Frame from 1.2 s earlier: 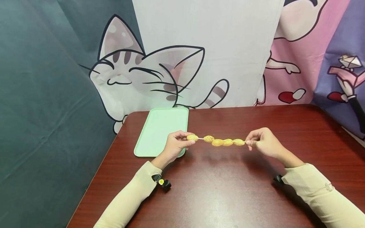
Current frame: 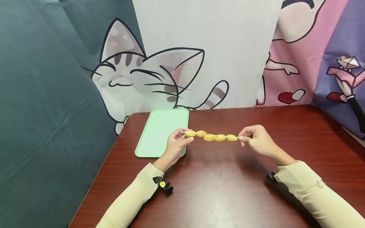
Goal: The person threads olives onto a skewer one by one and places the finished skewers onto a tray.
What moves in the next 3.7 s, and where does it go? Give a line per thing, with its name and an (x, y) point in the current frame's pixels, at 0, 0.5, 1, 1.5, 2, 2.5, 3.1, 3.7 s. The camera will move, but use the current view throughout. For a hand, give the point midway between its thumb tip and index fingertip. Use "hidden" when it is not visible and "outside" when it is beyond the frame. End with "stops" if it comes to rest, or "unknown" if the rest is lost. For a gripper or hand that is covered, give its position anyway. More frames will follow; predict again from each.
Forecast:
skewer of yellow-green olives: (210, 137) (207, 131) (191, 127) (184, 124) (179, 125) (174, 133) stops
left hand: (191, 135) (184, 142) (188, 147) (189, 147) (190, 147) (193, 155) (193, 149) (198, 138)
right hand: (240, 140) (234, 133) (212, 128) (201, 126) (192, 131) (177, 147) (196, 141) (216, 139)

